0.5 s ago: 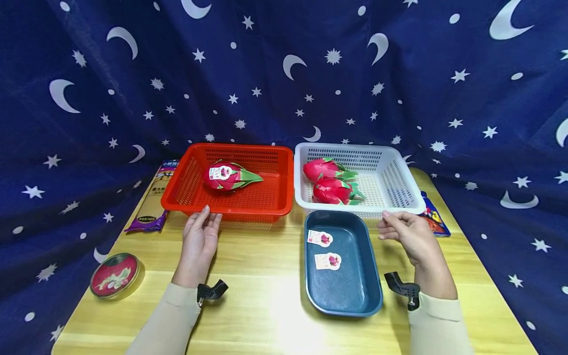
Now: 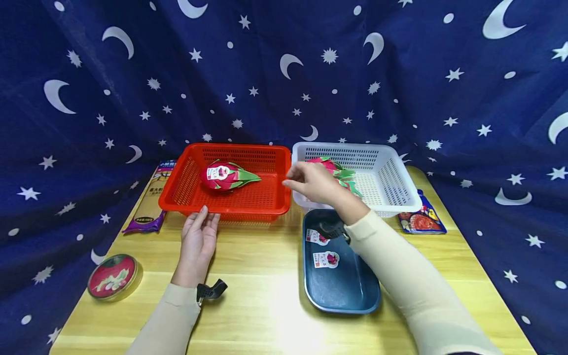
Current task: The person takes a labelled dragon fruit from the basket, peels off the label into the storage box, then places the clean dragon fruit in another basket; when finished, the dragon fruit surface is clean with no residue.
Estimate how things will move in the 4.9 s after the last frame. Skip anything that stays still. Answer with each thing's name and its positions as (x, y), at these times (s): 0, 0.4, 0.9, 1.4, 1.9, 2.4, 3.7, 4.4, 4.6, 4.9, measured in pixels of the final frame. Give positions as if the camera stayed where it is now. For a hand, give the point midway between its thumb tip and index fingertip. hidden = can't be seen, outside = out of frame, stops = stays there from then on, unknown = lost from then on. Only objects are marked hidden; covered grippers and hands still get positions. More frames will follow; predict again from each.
pink dragon fruit: (225, 177) (225, 177) (224, 178) (223, 167) (235, 240) (247, 254) (255, 252) stops
white and pink fruit label: (218, 173) (218, 173) (216, 172) (213, 158) (223, 233) (237, 245) (284, 260) (327, 278) stops
left hand: (205, 210) (205, 210) (204, 210) (204, 210) (204, 210) (224, 218) (260, 252) stops
right hand: (291, 183) (247, 175) (240, 184) (239, 168) (265, 232) (275, 249) (303, 255) (345, 267) (356, 238) (381, 213)

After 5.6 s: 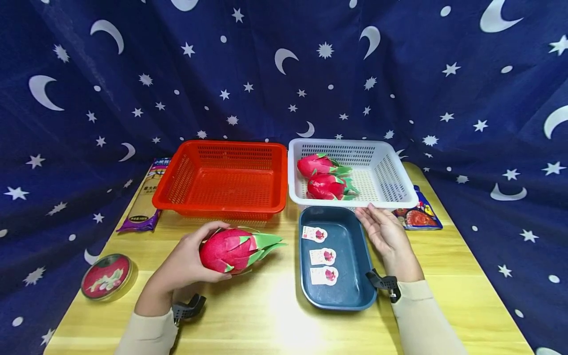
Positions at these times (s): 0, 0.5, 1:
pink dragon fruit: (231, 251) (303, 202) hidden
left hand: (236, 254) (301, 207) unknown

